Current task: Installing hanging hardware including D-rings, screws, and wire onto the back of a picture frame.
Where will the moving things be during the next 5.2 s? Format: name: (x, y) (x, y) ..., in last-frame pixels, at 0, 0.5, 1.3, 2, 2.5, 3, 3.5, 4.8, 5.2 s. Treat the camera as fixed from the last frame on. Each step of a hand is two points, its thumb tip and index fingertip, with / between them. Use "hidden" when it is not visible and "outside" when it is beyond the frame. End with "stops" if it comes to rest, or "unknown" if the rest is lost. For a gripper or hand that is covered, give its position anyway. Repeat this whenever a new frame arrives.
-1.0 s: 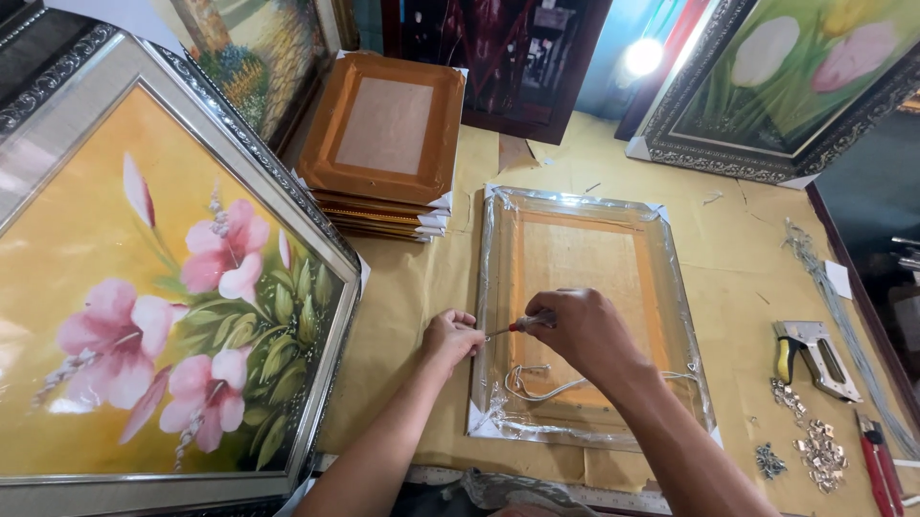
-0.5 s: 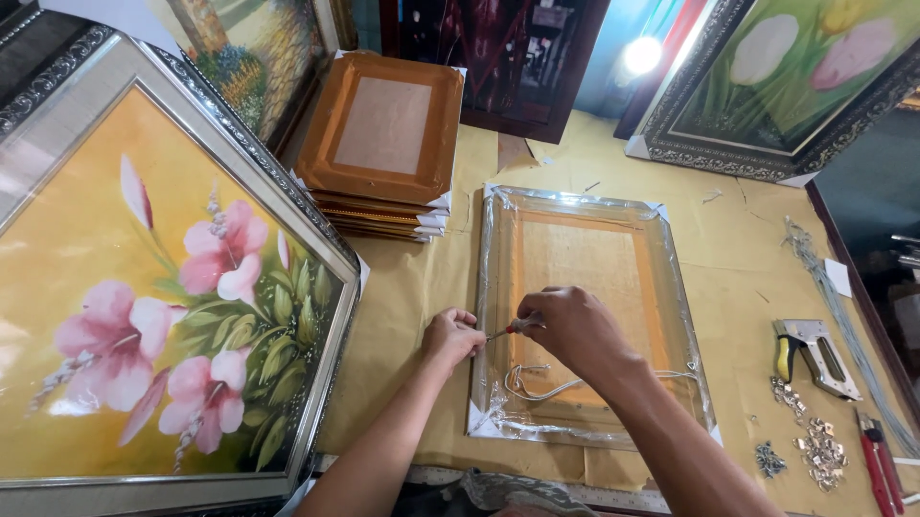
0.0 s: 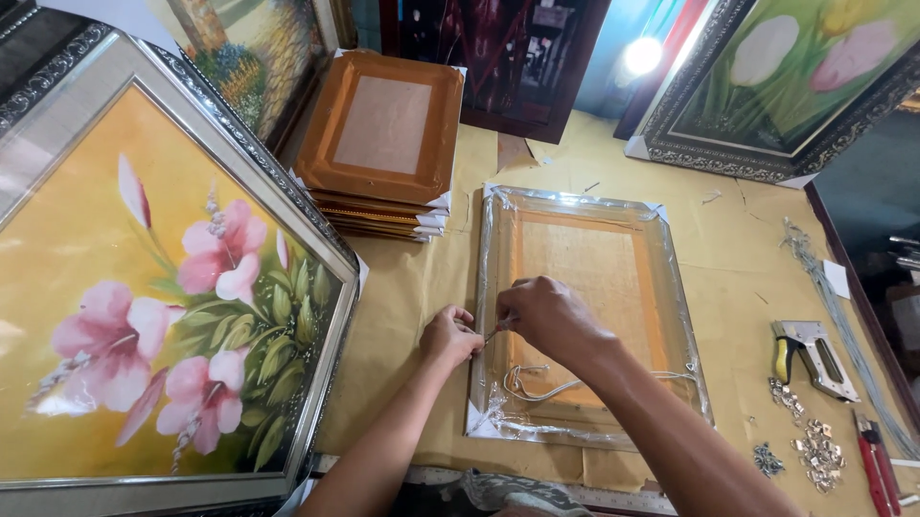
left hand: (474, 348)/(470, 324) (480, 353)/(479, 345) (489, 364)/(490, 352) stops
right hand: (511, 328)/(506, 324) (505, 320)/(502, 283) (503, 314)/(513, 336) (527, 301)/(526, 311) (504, 299)/(523, 321) (503, 313)/(521, 330) (520, 312)/(500, 323) (499, 320)/(501, 325) (512, 302)/(507, 309)

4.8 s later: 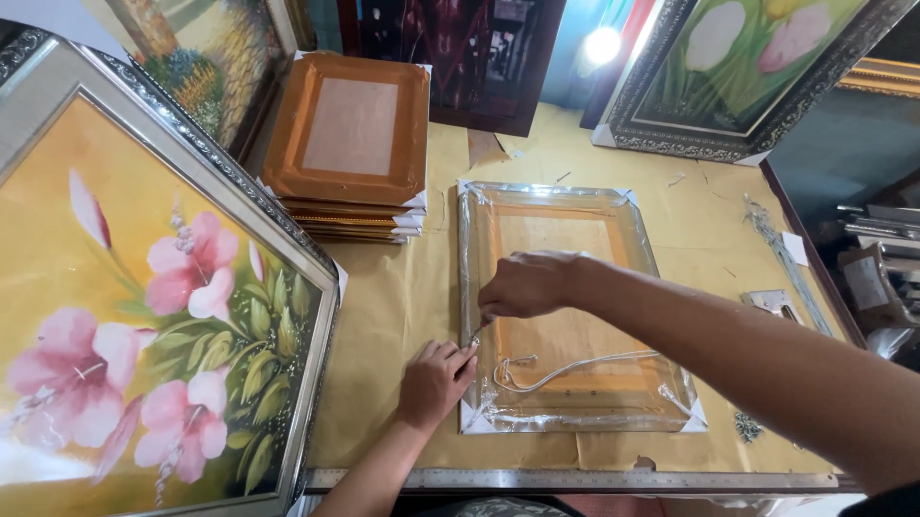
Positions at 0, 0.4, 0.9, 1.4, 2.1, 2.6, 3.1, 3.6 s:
right hand: (483, 312)/(485, 317) (494, 292)/(489, 301) (488, 300)/(503, 300) (477, 310)/(488, 318) (498, 306)/(481, 298) (493, 302)/(473, 316) (480, 313)/(474, 315) (481, 304)/(495, 289)

